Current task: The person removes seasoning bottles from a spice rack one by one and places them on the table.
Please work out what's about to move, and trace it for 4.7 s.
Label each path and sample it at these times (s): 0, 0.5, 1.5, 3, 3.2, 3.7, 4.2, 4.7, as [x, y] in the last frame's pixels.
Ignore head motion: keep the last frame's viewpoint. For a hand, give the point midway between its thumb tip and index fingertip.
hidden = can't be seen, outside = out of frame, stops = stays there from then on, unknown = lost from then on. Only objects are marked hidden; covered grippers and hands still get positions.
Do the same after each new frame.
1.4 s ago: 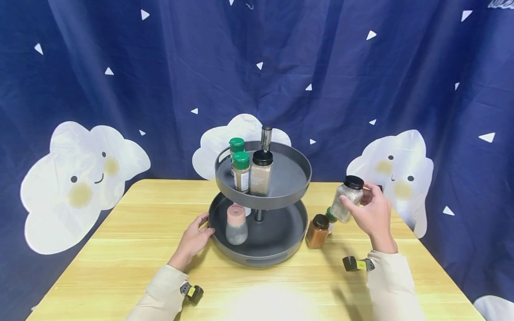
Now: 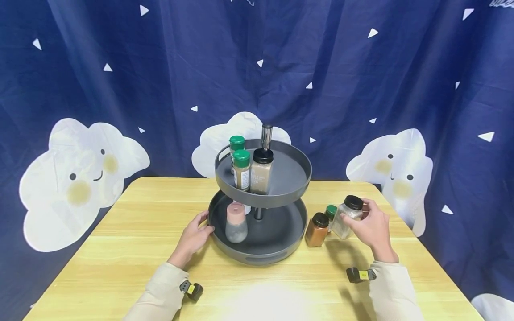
square jar of pale seasoning with black lid: [346, 218] [344, 223] [339, 229] stops
right hand: [351, 208] [349, 214] [342, 220] [338, 222] [338, 222] [341, 212] [344, 205] [324, 203]

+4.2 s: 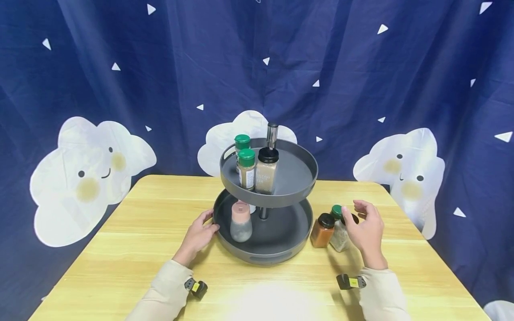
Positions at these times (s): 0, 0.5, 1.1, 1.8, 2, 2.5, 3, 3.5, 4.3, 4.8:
left hand: [214, 218] [213, 218] [213, 217] [213, 217] [212, 215] [223, 204] [242, 210] [240, 215] stops
right hand: [351, 206] [330, 204] [300, 218] [287, 241] stops

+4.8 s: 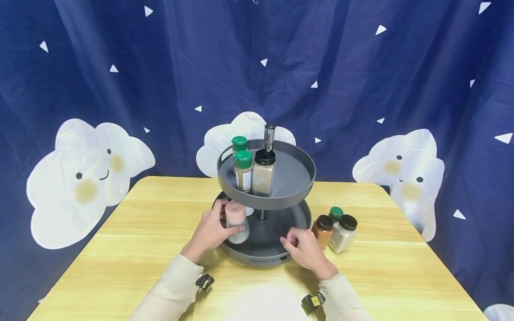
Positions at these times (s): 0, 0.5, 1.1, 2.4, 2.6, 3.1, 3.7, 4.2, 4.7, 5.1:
glass shaker with pink cap: [236, 222] [234, 222] [228, 218] [209, 212] [206, 211] [197, 211] [192, 212] [192, 216] [194, 219] [195, 221]
left hand: [235, 216] [234, 216] [227, 214] [205, 207] [201, 206] [193, 205] [187, 206] [187, 210] [189, 213] [191, 214]

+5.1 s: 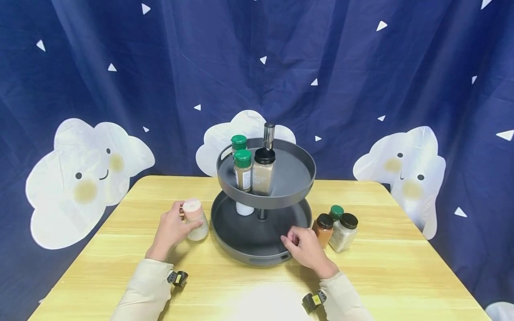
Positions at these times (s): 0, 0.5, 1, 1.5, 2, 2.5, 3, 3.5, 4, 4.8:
left hand: [191, 213] [192, 214] [193, 215] [193, 216] [193, 217] [192, 211] [204, 209] [225, 224] [223, 228] [229, 233]

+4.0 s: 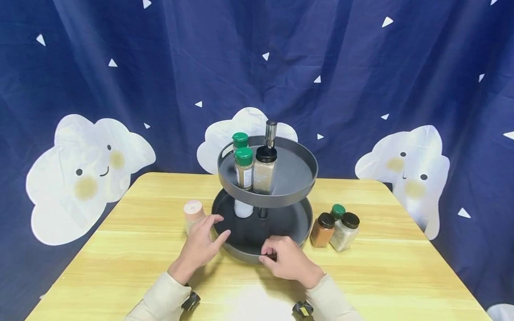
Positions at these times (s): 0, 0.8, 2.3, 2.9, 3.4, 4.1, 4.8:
left hand: [224, 227] [229, 231] [241, 213] [242, 211] [243, 208] [243, 213] [241, 212]
right hand: [260, 260] [270, 260] [276, 261] stops

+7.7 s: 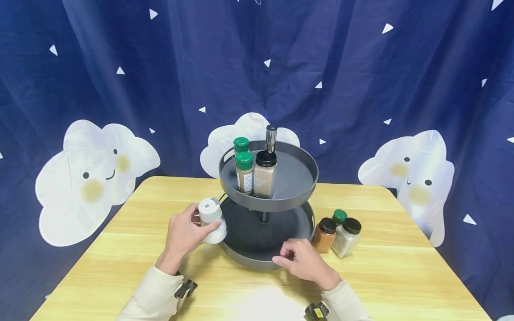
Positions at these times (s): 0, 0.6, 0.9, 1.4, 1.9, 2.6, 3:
white shaker with pale green cap: [212, 220] [207, 223] [204, 226] [201, 230] [201, 234] [202, 238] [203, 239]
left hand: [210, 217] [206, 218] [203, 219] [199, 228] [199, 231] [201, 233] [202, 234]

